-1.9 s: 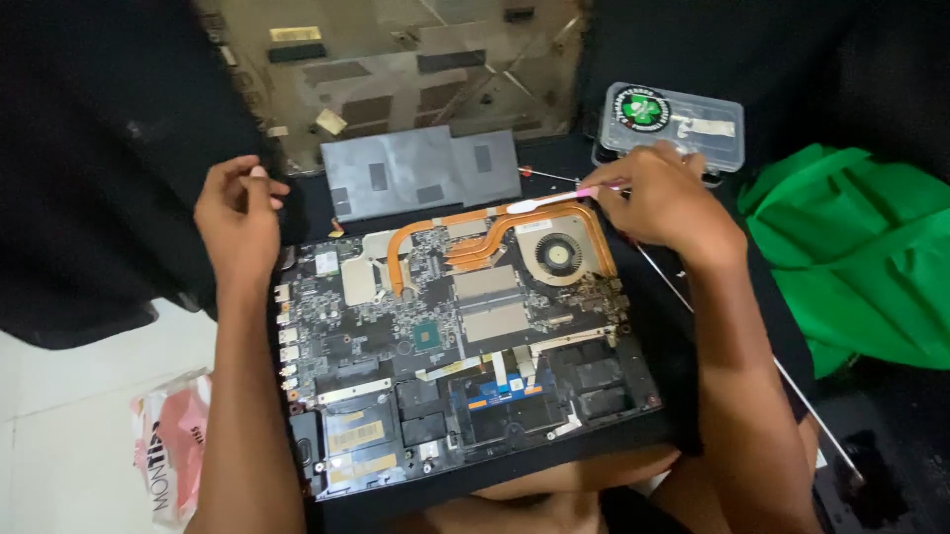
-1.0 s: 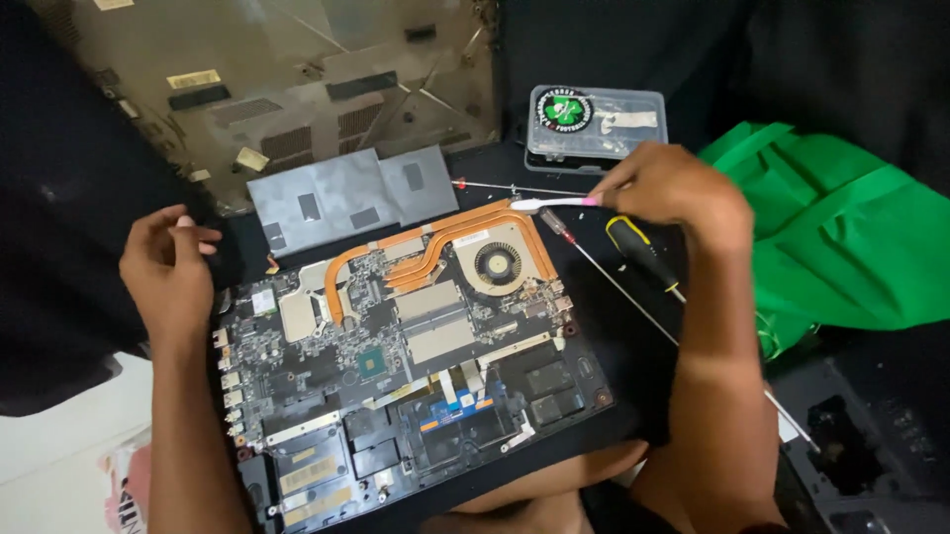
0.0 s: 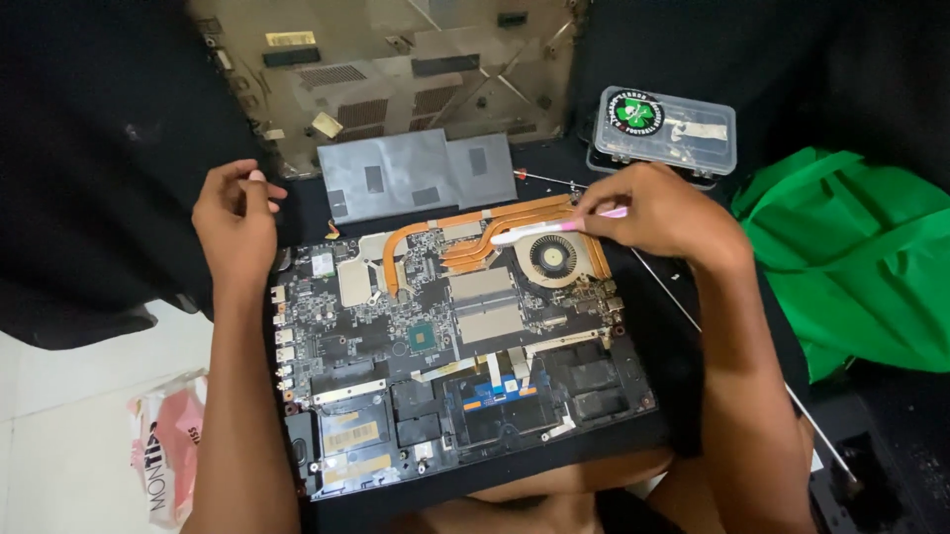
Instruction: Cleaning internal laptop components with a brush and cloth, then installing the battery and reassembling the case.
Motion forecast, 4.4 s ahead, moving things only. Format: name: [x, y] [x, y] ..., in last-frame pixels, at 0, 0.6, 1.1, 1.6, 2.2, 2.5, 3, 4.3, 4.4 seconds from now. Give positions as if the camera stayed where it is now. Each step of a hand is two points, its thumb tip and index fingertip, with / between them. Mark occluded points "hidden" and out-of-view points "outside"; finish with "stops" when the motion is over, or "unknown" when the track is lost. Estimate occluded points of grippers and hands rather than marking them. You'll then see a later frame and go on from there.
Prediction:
pink and white toothbrush: [561, 225] [530, 220] [527, 221] [500, 237] [482, 216] [473, 215] [463, 227] [427, 257] [423, 252]
right hand: [575, 228]/[565, 223] [552, 223]/[543, 220] [546, 220]/[548, 219] [528, 247]/[527, 243] [505, 216]/[504, 210] [492, 216]/[491, 207] [483, 231]/[481, 226] [441, 261]/[452, 260] [440, 253]/[445, 251]

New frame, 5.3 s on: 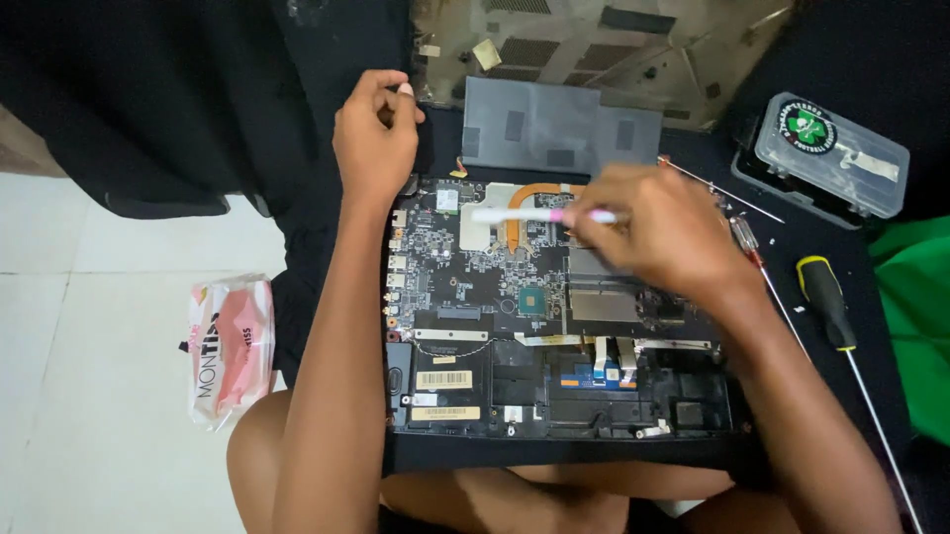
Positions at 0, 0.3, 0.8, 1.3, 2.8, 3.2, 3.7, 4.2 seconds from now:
pink and white toothbrush: [548, 215] [560, 235] [558, 223] [536, 249] [529, 190] [536, 183] [547, 188] [497, 186]
left hand: [405, 87]/[408, 82] [406, 87]/[409, 82] [406, 89]/[411, 82] [405, 88]/[410, 83] [406, 88]/[409, 81] [401, 87]/[407, 78] [404, 88]/[407, 81] [381, 78]/[393, 69]
right hand: [572, 224]/[568, 222] [578, 235]/[577, 237] [576, 228]/[581, 229] [561, 254]/[552, 247] [539, 195]/[554, 192] [549, 189]/[562, 198] [563, 194]/[574, 208] [505, 195]/[527, 202]

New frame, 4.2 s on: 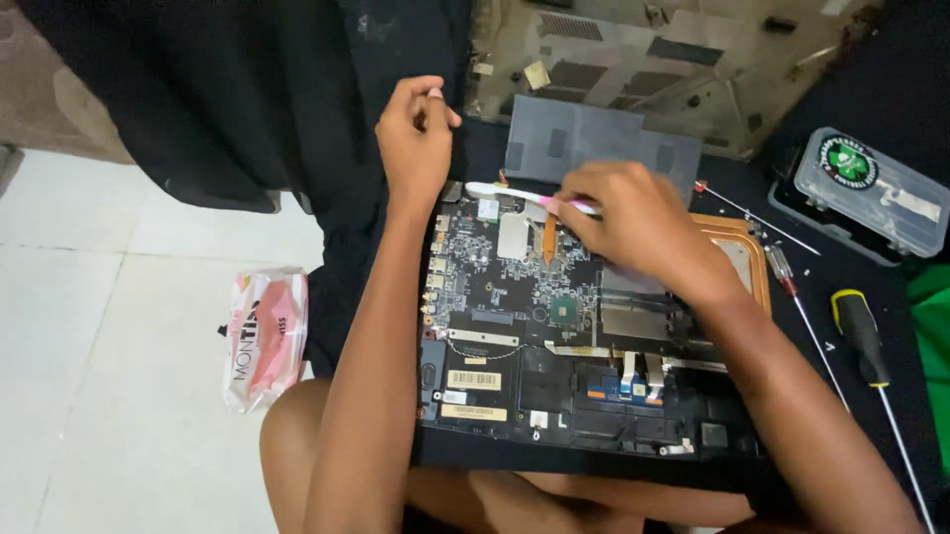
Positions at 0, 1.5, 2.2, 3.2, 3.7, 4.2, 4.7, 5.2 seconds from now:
pink and white toothbrush: [537, 199] [530, 197] [517, 225] [803, 193] [802, 331] stops
left hand: [435, 92]/[446, 84] [421, 86]/[432, 70] [407, 82]/[415, 70] [415, 88]/[418, 73] [407, 90]/[417, 81] [340, 105]/[342, 82] [244, 380]/[251, 362] [264, 375]/[272, 357]
right hand: [546, 207]/[567, 215] [571, 203]/[554, 212] [556, 227]/[561, 250] [835, 221]/[843, 200] outside [913, 527]/outside [866, 469]/[870, 468] [916, 466]/[912, 468]

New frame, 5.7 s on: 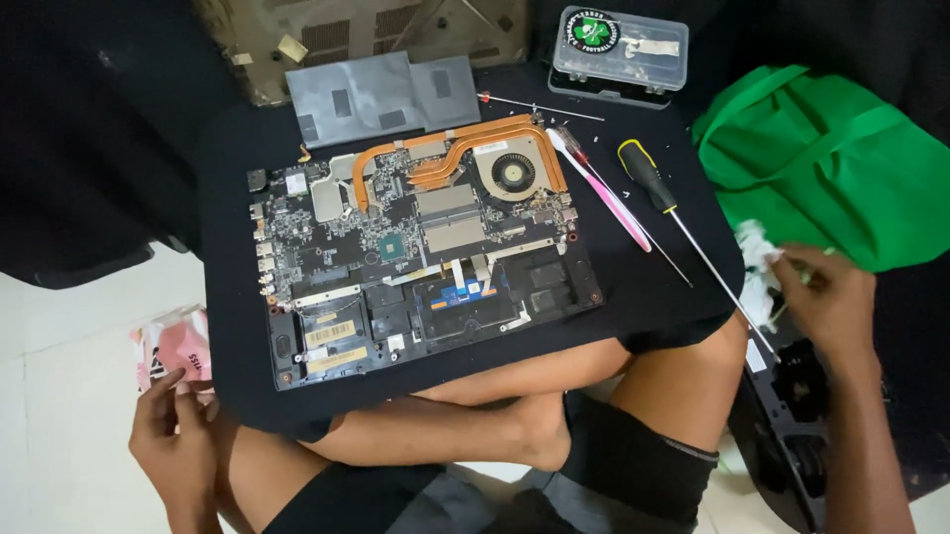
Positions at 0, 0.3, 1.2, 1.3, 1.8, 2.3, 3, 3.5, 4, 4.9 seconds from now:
crumpled white tissue: [757, 261] [763, 235] [835, 271] [818, 259] [788, 254] [610, 189] [350, 154] [342, 172] [341, 169] [363, 141]
left hand: [181, 389]/[185, 371] [187, 385]/[190, 369] [181, 391]/[187, 375] [182, 390]/[187, 373] [180, 385]/[182, 371] [111, 157]/[105, 139] [182, 81]/[183, 71] [184, 81]/[186, 72] [181, 84]/[181, 76] [186, 83]/[190, 74]
right hand: [776, 260]/[779, 254] [778, 224]/[783, 240] [871, 216]/[875, 232] [853, 206]/[848, 227] [789, 198]/[796, 238] [627, 185]/[581, 168] [370, 164]/[344, 149] [345, 180]/[334, 178] [343, 173]/[339, 176] [361, 143]/[367, 148]

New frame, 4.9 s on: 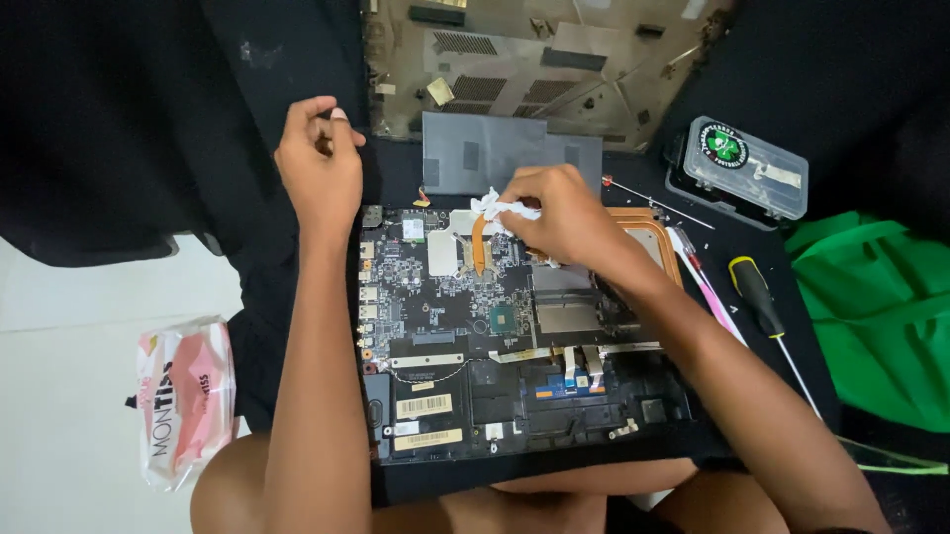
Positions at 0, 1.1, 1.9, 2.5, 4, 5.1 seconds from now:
crumpled white tissue: [500, 211] [564, 211] [614, 215] [667, 207] [542, 243] [599, 222]
right hand: [499, 213]/[501, 218] [566, 209]/[557, 202] [617, 210]/[621, 203] [669, 202]/[664, 191] [545, 251]/[538, 246] [618, 237]/[591, 220]

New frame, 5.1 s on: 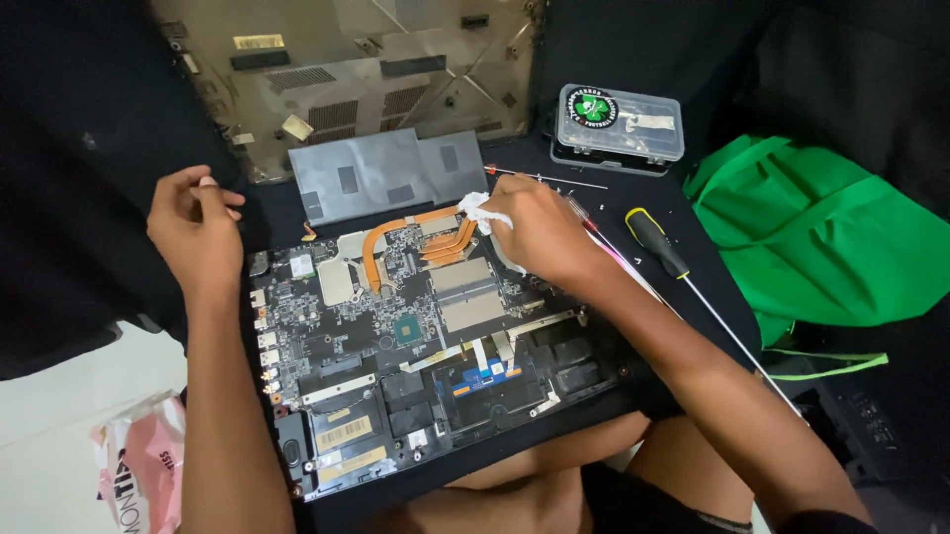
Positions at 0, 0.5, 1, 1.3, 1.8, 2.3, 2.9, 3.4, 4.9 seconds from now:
crumpled white tissue: [482, 212] [538, 199] [572, 227] [576, 259] [542, 194] [460, 222] [346, 268] [331, 282] [357, 237]
right hand: [502, 221]/[475, 211] [557, 207]/[549, 201] [581, 241]/[587, 244] [594, 272]/[578, 263] [549, 206]/[539, 194] [474, 232]/[464, 227] [354, 279]/[336, 266] [338, 296]/[317, 294] [351, 250]/[343, 238]

